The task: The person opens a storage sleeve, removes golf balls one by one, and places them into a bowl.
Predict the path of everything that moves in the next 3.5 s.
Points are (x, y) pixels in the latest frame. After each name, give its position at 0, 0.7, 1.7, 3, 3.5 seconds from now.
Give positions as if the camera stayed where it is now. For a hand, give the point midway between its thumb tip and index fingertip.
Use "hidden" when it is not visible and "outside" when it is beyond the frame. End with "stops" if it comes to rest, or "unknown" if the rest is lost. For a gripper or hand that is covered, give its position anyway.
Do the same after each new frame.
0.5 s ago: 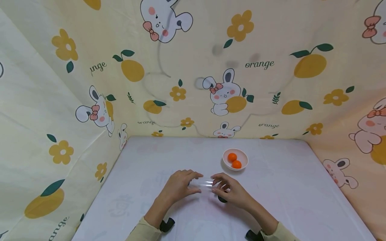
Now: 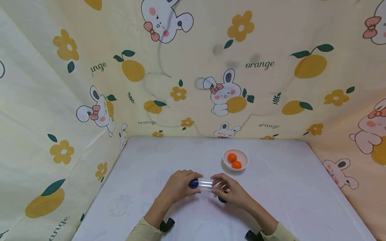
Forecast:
blue golf ball: (194, 183) (213, 185) (218, 180) (231, 164) (232, 162)
right hand: (215, 184) (215, 186) (221, 181) (235, 166) (236, 163)

